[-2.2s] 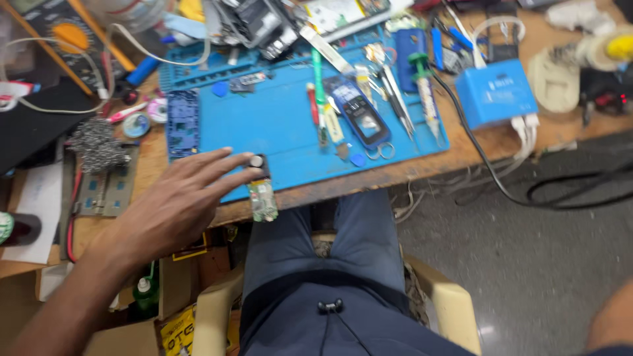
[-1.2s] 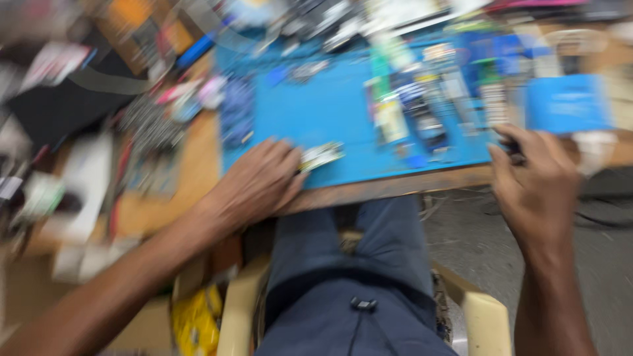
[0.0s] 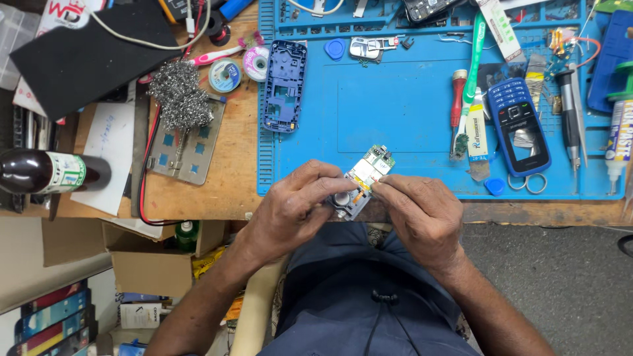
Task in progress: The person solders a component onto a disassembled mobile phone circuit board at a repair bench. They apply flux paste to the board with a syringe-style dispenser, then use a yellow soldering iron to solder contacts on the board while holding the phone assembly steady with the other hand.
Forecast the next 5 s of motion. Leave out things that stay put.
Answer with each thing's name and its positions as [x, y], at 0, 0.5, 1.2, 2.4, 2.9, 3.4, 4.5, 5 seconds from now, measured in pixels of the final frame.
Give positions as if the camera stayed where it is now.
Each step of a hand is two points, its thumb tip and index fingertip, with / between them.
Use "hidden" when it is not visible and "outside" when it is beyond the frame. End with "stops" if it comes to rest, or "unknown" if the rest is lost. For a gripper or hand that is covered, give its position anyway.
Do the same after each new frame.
phone circuit board: [363, 181] [367, 167] [367, 169] [374, 162] [384, 139] [377, 142] stops
steel wool ball: [180, 95] [180, 95] [180, 95] [180, 95] [180, 95] [189, 96] [277, 181] [282, 179]
yellow soldering iron: hidden hidden hidden hidden hidden [546, 186] [339, 237] [367, 229]
left hand: [331, 207]/[353, 182] [333, 192]/[354, 180] [331, 195]/[355, 181] [320, 189]/[354, 169] [332, 158]/[367, 131] [177, 98]/[185, 84] [274, 191]/[271, 154] [277, 188]/[272, 163]
right hand: [383, 195]/[377, 184] [386, 185]/[380, 171] [387, 189]/[382, 174] outside unknown

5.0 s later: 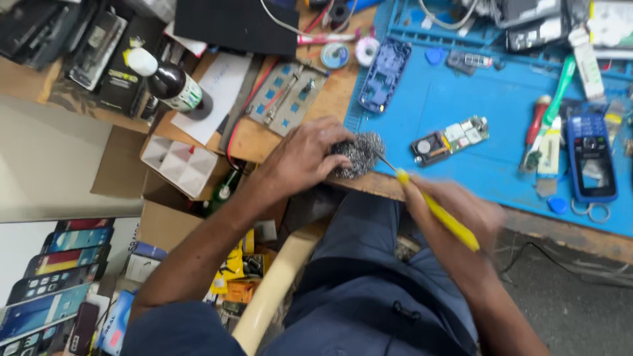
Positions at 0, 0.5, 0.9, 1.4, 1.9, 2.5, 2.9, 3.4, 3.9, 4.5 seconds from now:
steel wool ball: [358, 154] [359, 153] [360, 155] [359, 157] [341, 122] [347, 141] [307, 75] [281, 65] stops
yellow soldering iron: [433, 206] [425, 226] [406, 214] [416, 218] [529, 248] [415, 208] [498, 244] outside outside outside
left hand: [349, 163]/[351, 140] [347, 162]/[365, 127] [350, 162]/[356, 140] [349, 163]/[353, 142] [330, 138]/[338, 111] [330, 156]/[328, 147] [288, 112]/[289, 96] [330, 126]/[343, 96] [386, 152]/[393, 125] [394, 152]/[399, 127]
right hand: [401, 188]/[403, 178] [397, 201]/[398, 185] [394, 217]/[392, 196] [390, 210]/[393, 191] [517, 237]/[517, 219] [393, 204]/[393, 188] [477, 221]/[482, 206] [590, 194]/outside [630, 147]/outside outside

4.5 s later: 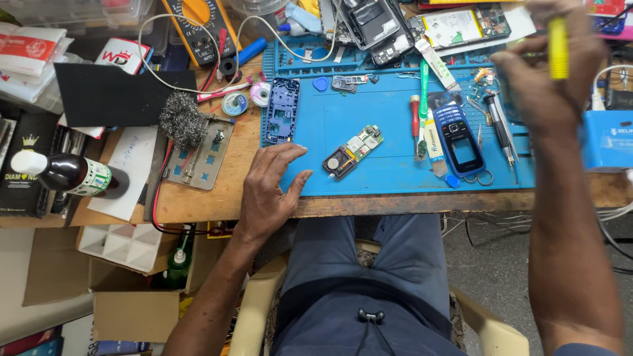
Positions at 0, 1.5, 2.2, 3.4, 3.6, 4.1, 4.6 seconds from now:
yellow soldering iron: [558, 44] [468, 195] [419, 198] [487, 188] [456, 172] [479, 211] [421, 175]
flat strip wound with solder wire: hidden [396, 184] [375, 187] [311, 96] [328, 111] [334, 116] [328, 120]
left hand: [308, 171]/[303, 149] [367, 180]/[377, 168] [381, 180]/[388, 169] [302, 131]/[304, 107] [303, 127]/[311, 110] [295, 149]/[316, 135] [349, 190]/[334, 168]
right hand: [497, 54]/[525, 19] [437, 186]/[448, 168] [394, 186]/[397, 172] [430, 180]/[475, 157] [414, 170]/[443, 148] [468, 200]/[469, 170] [401, 167]/[400, 134]

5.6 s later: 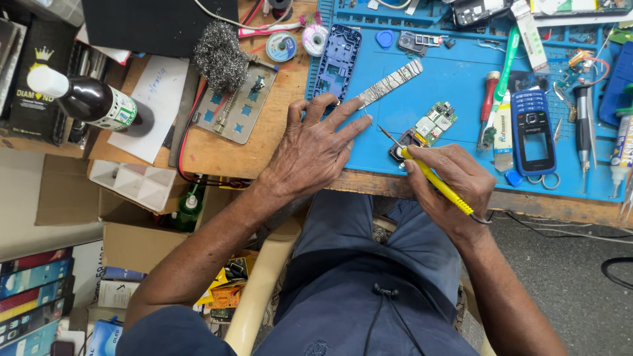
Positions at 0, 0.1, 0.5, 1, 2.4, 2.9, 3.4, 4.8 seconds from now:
yellow soldering iron: [431, 176] [429, 176] [427, 177] [426, 176] [543, 201] [550, 209] [544, 202] [456, 172]
right hand: [410, 162]/[413, 146] [408, 163]/[409, 147] [404, 163]/[407, 147] [404, 162]/[407, 147] [536, 199]/[553, 166] [552, 205]/[545, 160] [535, 185]/[537, 169] [433, 154]/[441, 133]

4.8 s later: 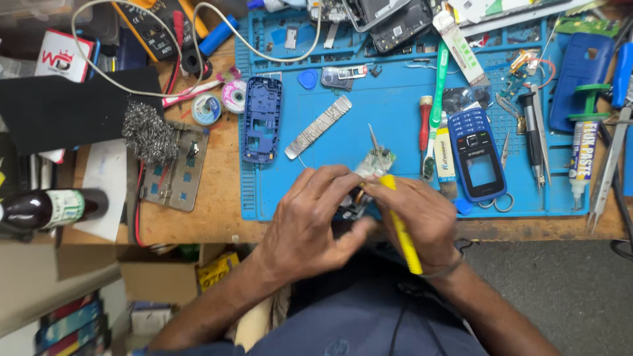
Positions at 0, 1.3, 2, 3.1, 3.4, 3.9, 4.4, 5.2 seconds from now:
phone circuit board: [367, 180] [375, 205] [374, 206] [373, 206] [363, 199] [352, 196] stops
yellow soldering iron: [398, 220] [482, 215] [475, 219] [493, 212] [592, 205] outside [520, 189] [490, 182]
flux paste syringe with green plunger: [584, 146] [584, 146] [584, 146] [584, 146] [585, 124] [627, 94] [468, 146] [443, 144]
left hand: [364, 228]/[361, 175] [356, 220]/[380, 203] [357, 223]/[380, 203] [347, 219]/[378, 200] [338, 215]/[372, 195] [331, 216]/[356, 197] stops
right hand: [377, 198]/[375, 184] [440, 190]/[447, 184] [428, 190]/[432, 184] [456, 185]/[461, 179] [567, 161]/[592, 145] [590, 155]/[614, 118] [462, 153]/[538, 137] [434, 151]/[494, 137]

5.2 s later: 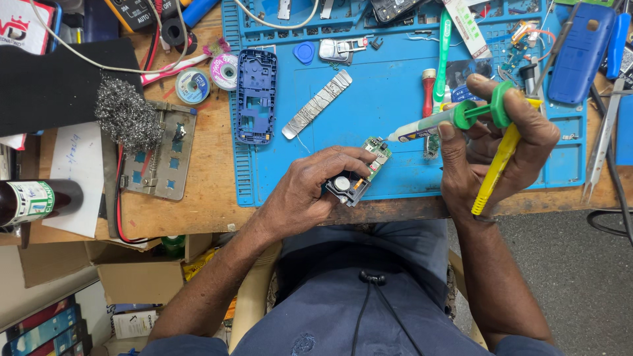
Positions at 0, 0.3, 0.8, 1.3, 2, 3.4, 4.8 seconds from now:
phone circuit board: [360, 172] [359, 171] [359, 172] [359, 172] [359, 172] [363, 177] [372, 180]
yellow soldering iron: [502, 153] [498, 152] [495, 158] [493, 158] [493, 163] [632, 179] [478, 172]
flux paste syringe with green plunger: [447, 120] [442, 120] [442, 124] [440, 125] [440, 130] [575, 97] [575, 97]
left hand: [334, 199]/[365, 174] [340, 197]/[366, 174] [339, 198]/[365, 175] [342, 198]/[365, 175] [343, 198]/[365, 175] [327, 196]/[367, 177] [352, 193]/[382, 178]
right hand: [443, 125]/[508, 106] [438, 125]/[502, 105] [434, 129]/[499, 109] [430, 135]/[495, 114] [427, 140]/[496, 122] [599, 108]/[598, 76] [425, 149]/[427, 150]

